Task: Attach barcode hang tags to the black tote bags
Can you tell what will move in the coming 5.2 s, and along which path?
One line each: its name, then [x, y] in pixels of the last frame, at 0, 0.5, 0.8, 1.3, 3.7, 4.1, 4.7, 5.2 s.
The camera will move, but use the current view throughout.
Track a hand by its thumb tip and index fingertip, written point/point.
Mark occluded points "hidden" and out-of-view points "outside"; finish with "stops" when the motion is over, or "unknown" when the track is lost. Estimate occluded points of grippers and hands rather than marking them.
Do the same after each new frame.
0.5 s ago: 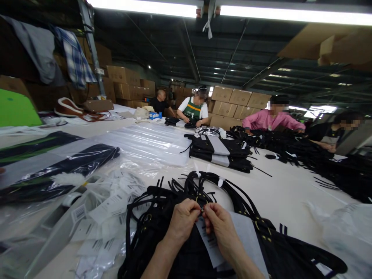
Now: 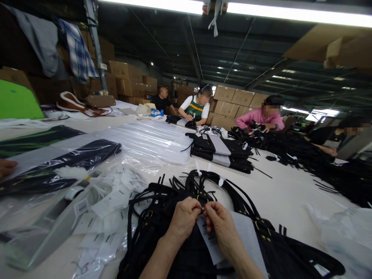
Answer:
white barcode hang tag: [211, 241] [211, 242] [209, 241] [207, 240] hidden hidden [186, 242] [186, 242]
right hand: [205, 203]/[206, 212] [203, 207]/[205, 214] [203, 207]/[204, 214] [202, 207]/[203, 216] [326, 267]/[326, 265] outside [352, 268]/[302, 260] [275, 262]/[258, 236]

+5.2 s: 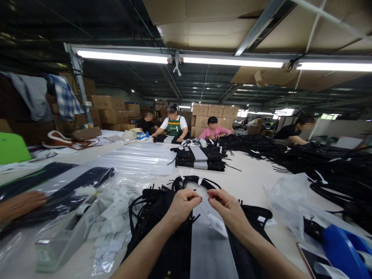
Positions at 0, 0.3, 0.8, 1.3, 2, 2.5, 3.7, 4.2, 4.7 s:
small white tag in clear sleeve: [216, 222] [201, 217] [198, 213] [200, 213] [201, 215] [203, 218] [202, 216] [197, 210] [195, 208]
left hand: [201, 198]/[201, 204] [190, 191]/[191, 197] [180, 193]/[180, 194] [183, 192]/[181, 193] stops
right hand: [207, 201]/[204, 195] [190, 196]/[189, 197] [191, 194]/[191, 199] [191, 193]/[190, 197] [189, 194]/[189, 198] [188, 194]/[188, 197] [187, 194]/[188, 200] [181, 190]/[178, 191] [179, 189]/[176, 191]

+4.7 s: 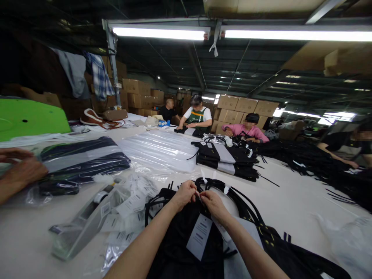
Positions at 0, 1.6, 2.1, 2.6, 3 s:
small white tag in clear sleeve: [222, 229] [215, 223] [213, 219] [210, 214] [203, 211]
right hand: [203, 196]/[198, 198] [214, 225]/[218, 213] unknown

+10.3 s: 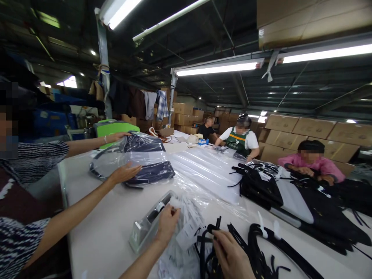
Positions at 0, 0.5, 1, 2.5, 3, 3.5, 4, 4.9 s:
bunch of white barcode tags: [186, 229] [182, 228] [182, 222] [176, 235] [178, 237] [179, 231] [186, 238] [183, 236]
left hand: [178, 208]/[178, 210] [174, 226]/[176, 222] [175, 217]/[170, 204] [177, 217]/[175, 211] [171, 212]/[169, 215] [169, 209]/[168, 213] [178, 213]/[177, 215] [177, 217]/[175, 218]

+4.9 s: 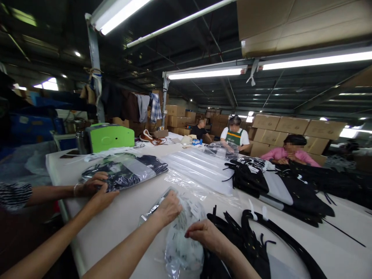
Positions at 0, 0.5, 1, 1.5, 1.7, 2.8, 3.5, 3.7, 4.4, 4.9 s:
banded bundle of black tote bags: [262, 260] [262, 260] [262, 260] [262, 260] [262, 260] [262, 260] [262, 260] [262, 260] [262, 260] outside
bunch of white barcode tags: [186, 225] [184, 228] [185, 229] [186, 230] [185, 229] [185, 231] [184, 231] [184, 232] [186, 231] [185, 228]
right hand: [192, 235]/[187, 238] [199, 220]/[195, 224] [202, 226]/[198, 231] [199, 233]/[195, 239] [194, 233]/[189, 239] [198, 225]/[195, 232] [191, 230]/[189, 238] [187, 234]/[184, 242] [191, 235]/[188, 245] outside

